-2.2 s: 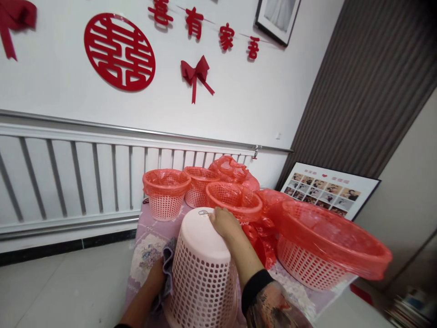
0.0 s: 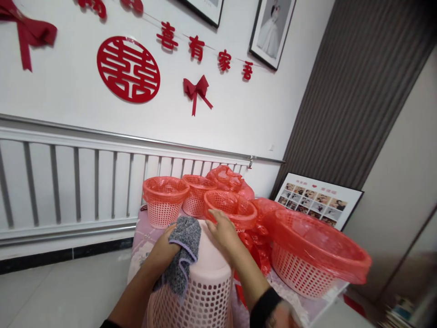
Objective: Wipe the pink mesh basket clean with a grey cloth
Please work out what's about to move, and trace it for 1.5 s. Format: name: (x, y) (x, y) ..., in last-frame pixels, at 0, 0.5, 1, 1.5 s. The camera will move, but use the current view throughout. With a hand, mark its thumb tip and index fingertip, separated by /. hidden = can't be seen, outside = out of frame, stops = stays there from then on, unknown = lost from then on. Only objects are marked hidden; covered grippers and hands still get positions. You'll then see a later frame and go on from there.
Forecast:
grey cloth: (182, 251) (184, 257) (159, 287) (170, 255)
left hand: (186, 236)/(188, 222) (180, 252)/(177, 233) (162, 289)/(161, 270) (168, 243)/(171, 238)
right hand: (208, 222)/(208, 211) (202, 227)/(208, 215) (201, 226)/(207, 218) (201, 226)/(205, 219)

